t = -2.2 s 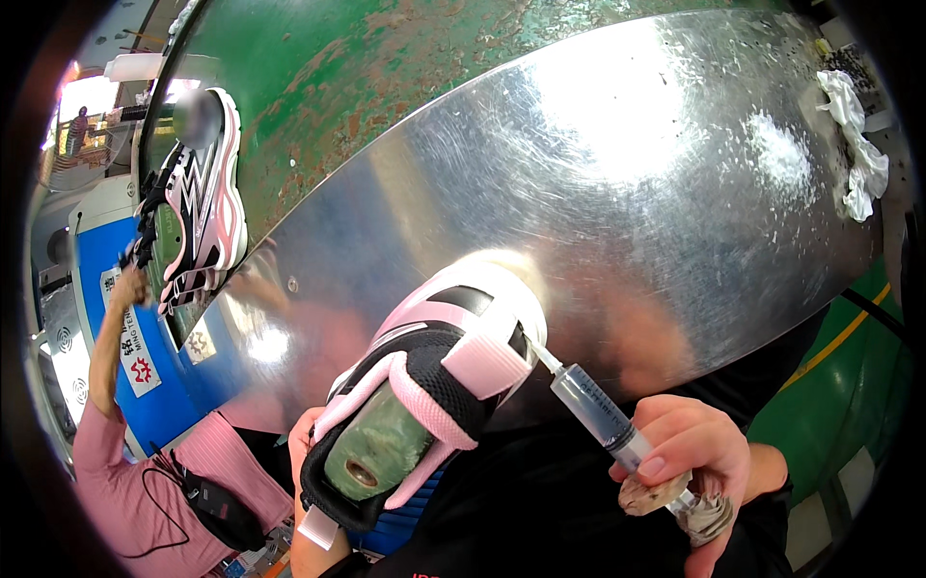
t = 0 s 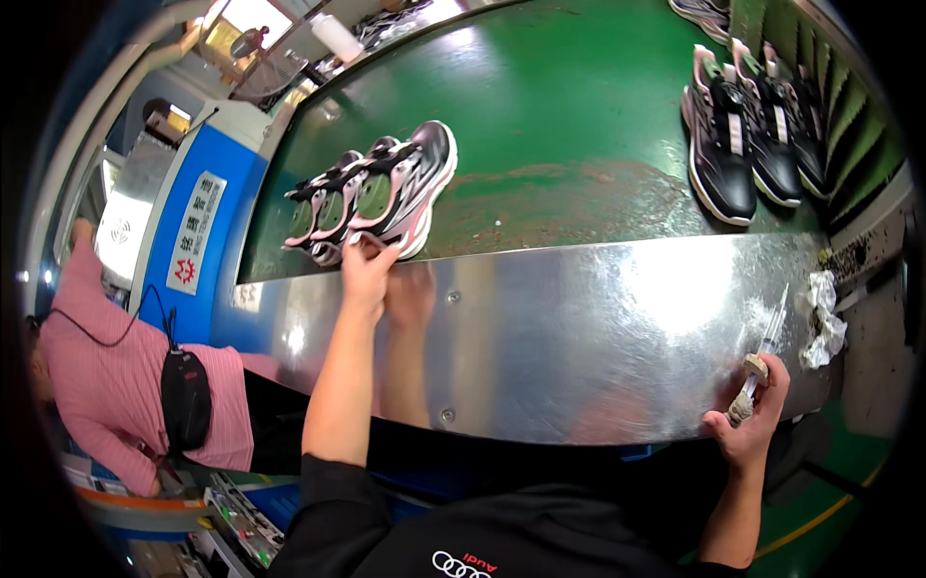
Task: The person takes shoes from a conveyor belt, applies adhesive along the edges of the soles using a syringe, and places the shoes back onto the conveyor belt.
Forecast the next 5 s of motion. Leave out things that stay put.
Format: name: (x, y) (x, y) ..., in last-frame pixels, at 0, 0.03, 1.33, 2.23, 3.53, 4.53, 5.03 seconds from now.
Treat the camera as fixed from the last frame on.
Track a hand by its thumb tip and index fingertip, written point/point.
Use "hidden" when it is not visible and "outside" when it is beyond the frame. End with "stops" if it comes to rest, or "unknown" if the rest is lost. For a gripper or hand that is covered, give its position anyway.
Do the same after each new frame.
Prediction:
clear adhesive syringe: (758, 368) (759, 367) (728, 411) (608, 440) (593, 403) (595, 428) (596, 471)
black and pink sneaker: (407, 192) (406, 192) (524, 308) (329, 341) (411, 340) (489, 331) (493, 342)
left hand: (393, 250)/(369, 221) (401, 241)/(376, 212) (511, 209)/(504, 214) (443, 402)/(452, 279) (433, 352)/(447, 250) (393, 255)/(450, 229) (406, 238)/(454, 223)
right hand: (703, 421)/(760, 356) (705, 419)/(762, 355) (693, 462)/(737, 398) unknown

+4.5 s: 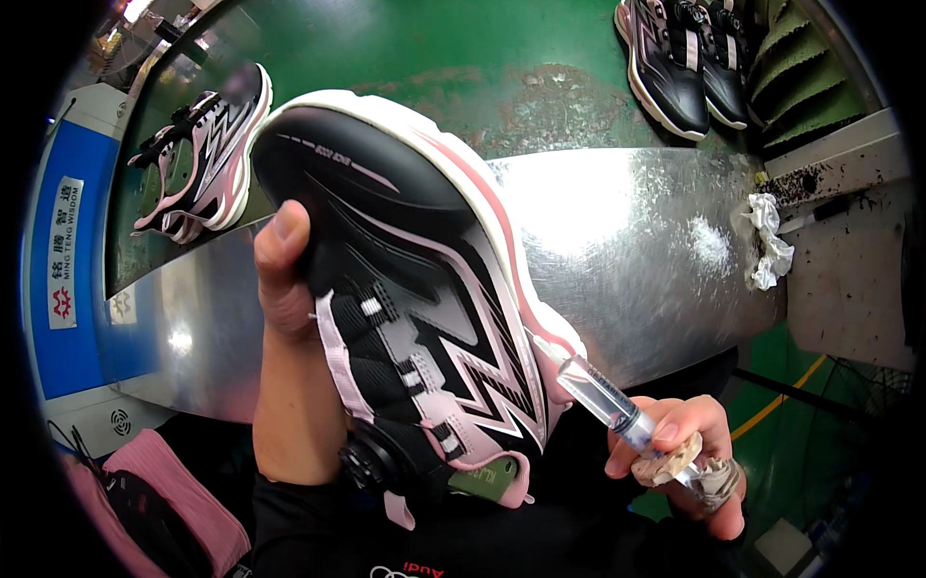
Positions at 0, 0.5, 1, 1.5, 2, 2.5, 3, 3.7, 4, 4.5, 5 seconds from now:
clear adhesive syringe: (616, 410) (609, 448) (610, 441) (603, 431) (590, 420) (569, 409) (558, 414) (549, 437) (556, 454) (624, 522) (693, 529)
black and pink sneaker: (420, 296) (415, 302) (404, 311) (378, 321) (362, 323) (350, 334) (348, 346) (387, 367) (415, 362) (459, 375) (528, 368)
left hand: (261, 212)/(345, 154) (278, 180)/(348, 146) (281, 168)/(340, 144) (276, 191)/(325, 173) (246, 245)/(289, 225) (224, 322)/(252, 289) (224, 377)/(241, 343) (305, 470)/(322, 415) (382, 512)/(384, 430) (482, 517)/(537, 447) (586, 466)/(617, 428)
right hand: (737, 535)/(665, 435) (706, 556)/(654, 476) (691, 544)/(650, 470) (674, 542)/(636, 460) (639, 541)/(617, 448) (610, 539)/(594, 444) (597, 546)/(579, 451) (577, 566)/(571, 477) outside/(584, 496) outside/(644, 559) outside

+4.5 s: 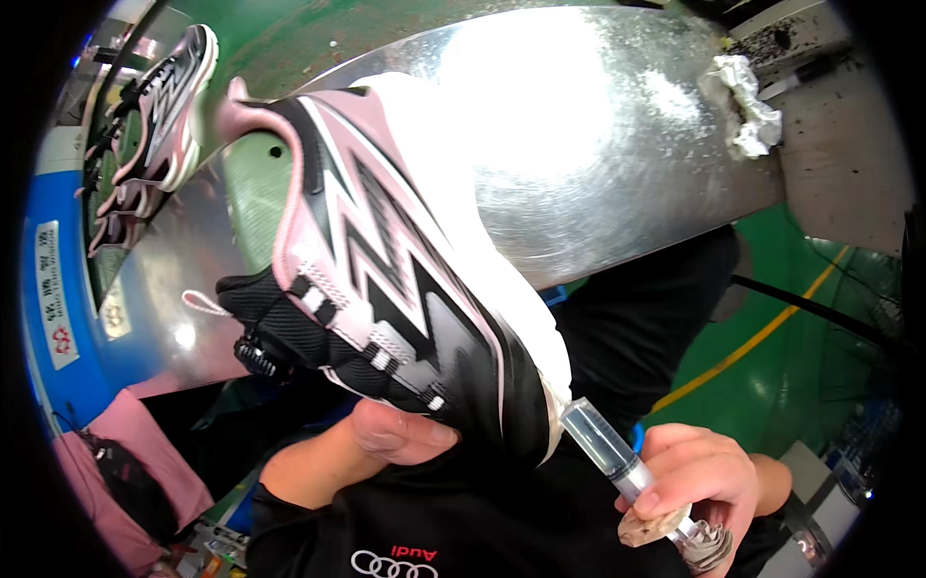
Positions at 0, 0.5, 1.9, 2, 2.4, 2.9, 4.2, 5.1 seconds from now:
clear adhesive syringe: (611, 452) (709, 464) (670, 413) (699, 443) (704, 177) (667, 153) (694, 174) (855, 316)
black and pink sneaker: (394, 275) (485, 264) (482, 190) (476, 194) (357, 288) outside stops
black and pink sneaker: (164, 113) (164, 113) (164, 113) (164, 113) (164, 113) (164, 113) (263, 203) (279, 301)
left hand: (435, 448)/(493, 354) (554, 373)/(587, 319) (603, 294)/(654, 251) (607, 306)/(653, 258) (369, 472)/(405, 355) (438, 6)/(468, 20) (170, 226)/(159, 179) (171, 296)/(173, 104)
right hand: outside/(638, 509) outside/(714, 537) (582, 509)/(627, 481) (587, 536)/(659, 519) (633, 276)/(694, 174) (607, 243)/(668, 155) (641, 255)/(678, 149) unknown

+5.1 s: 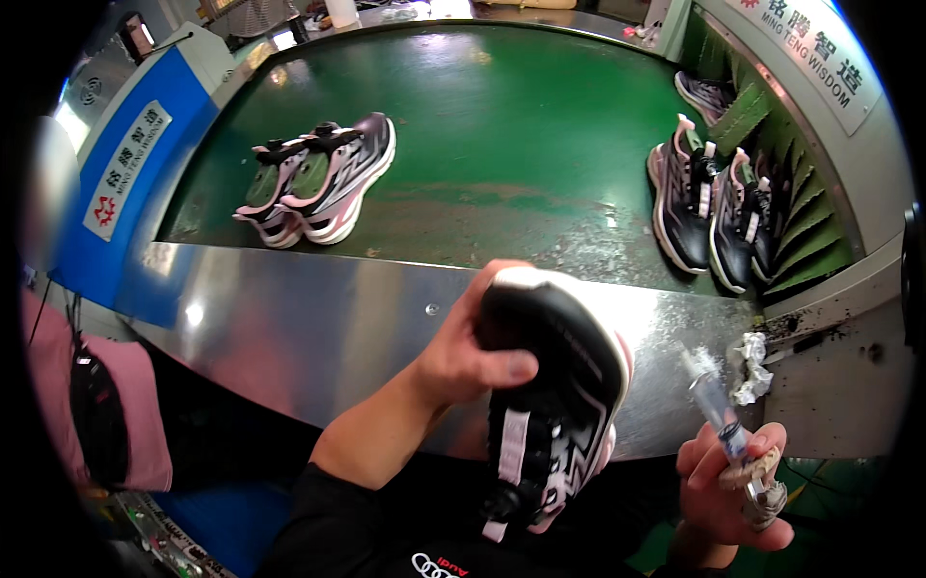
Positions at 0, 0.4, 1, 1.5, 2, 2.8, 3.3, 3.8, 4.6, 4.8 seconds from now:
clear adhesive syringe: (722, 419) (700, 457) (677, 448) (675, 439) (660, 432) (621, 474) (614, 502) (606, 505) (580, 472) (576, 475)
black and pink sneaker: (557, 393) (561, 417) (557, 417) (545, 406) (540, 370) (532, 359) (543, 375) (518, 392) (424, 391) (425, 404)
left hand: (536, 371)/(547, 276) (542, 436)/(565, 320) (538, 447)/(564, 334) (529, 420)/(545, 300) (502, 355)/(524, 260) (460, 249)/(512, 242) (482, 248)/(529, 250) (469, 246)/(509, 248) (313, 353)/(333, 336) (315, 410)/(338, 386)
right hand: (783, 544)/(760, 438) (821, 522)/(771, 462) (804, 546)/(747, 461) (787, 547)/(731, 457) (751, 533)/(704, 454) (690, 566)/(655, 495) outside/(646, 523) outside/(631, 525) (594, 577)/(597, 497) outside/(588, 498)

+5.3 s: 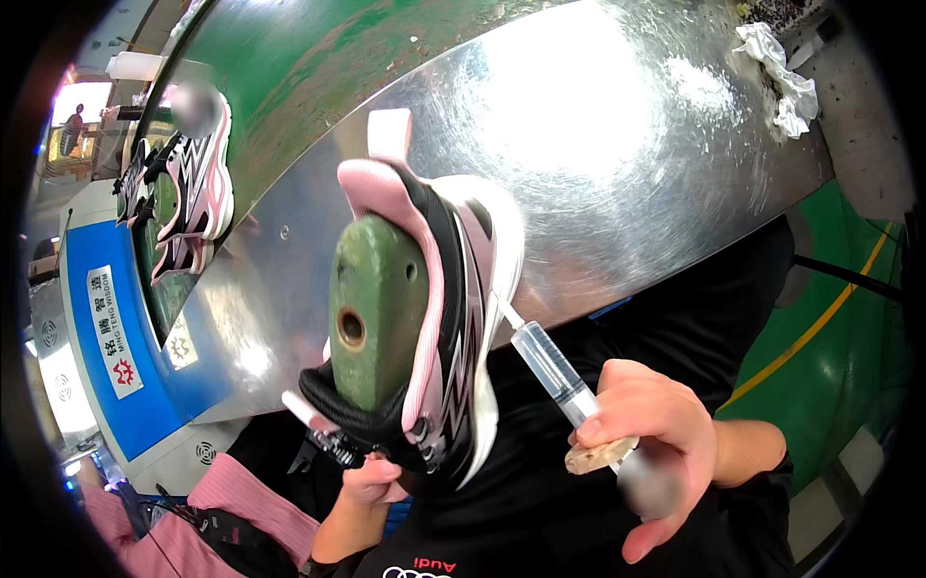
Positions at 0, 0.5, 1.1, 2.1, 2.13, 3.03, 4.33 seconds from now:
clear adhesive syringe: (558, 377) (611, 473) (749, 489) (708, 457) (706, 456) (753, 192) (710, 156)
black and pink sneaker: (420, 318) (419, 310) (519, 285) (530, 229) (528, 227) (405, 329) outside
black and pink sneaker: (195, 171) (195, 171) (195, 171) (195, 171) (195, 171) (195, 171) (224, 194)
left hand: (395, 474)/(407, 392) (456, 473)/(512, 383) (602, 373)/(623, 324) (626, 369)/(668, 316) (624, 365)/(673, 313) (416, 495)/(455, 396) (210, 242)/(172, 215)
right hand: (613, 559)/(580, 435) outside/(625, 537) unknown

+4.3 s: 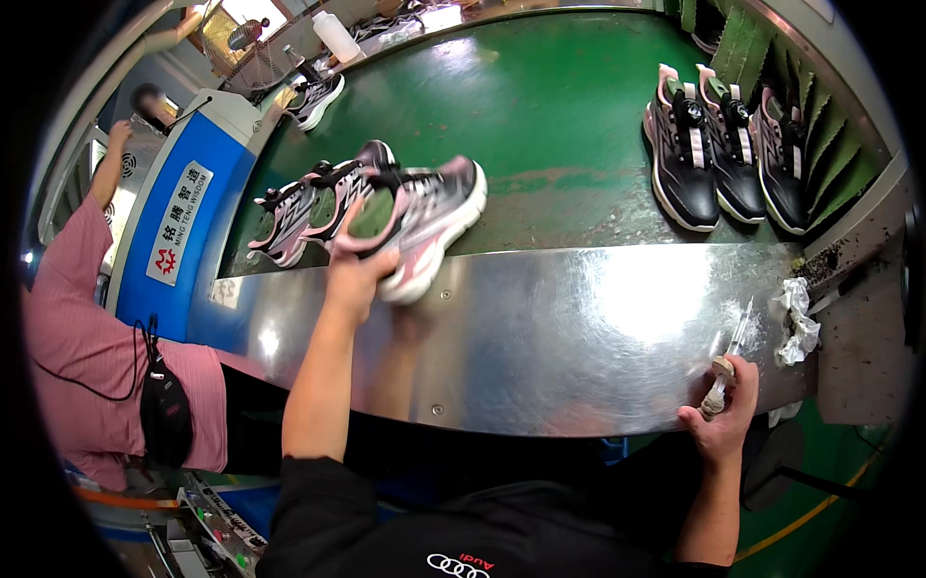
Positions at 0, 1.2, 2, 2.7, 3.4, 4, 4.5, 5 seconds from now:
clear adhesive syringe: (728, 361) (728, 392) (572, 410) (585, 395) (621, 379) (610, 417) (613, 466) (621, 468)
black and pink sneaker: (415, 224) (514, 343) (495, 382) (487, 375) (481, 328) (503, 333) (504, 343) (504, 355)
left hand: (397, 253)/(371, 206) (483, 302)/(481, 233) (492, 410)/(478, 298) (481, 393)/(470, 284) (432, 292)/(511, 237) (414, 249)/(477, 233) (414, 234)/(464, 223) (425, 233)/(470, 226)
right hand: (676, 414)/(729, 359) (733, 546)/(756, 396) outside/(619, 437) (736, 573)/(636, 411) (733, 524)/(657, 401) (691, 537)/(642, 436) (666, 576)/(639, 488) (665, 573)/(643, 492)

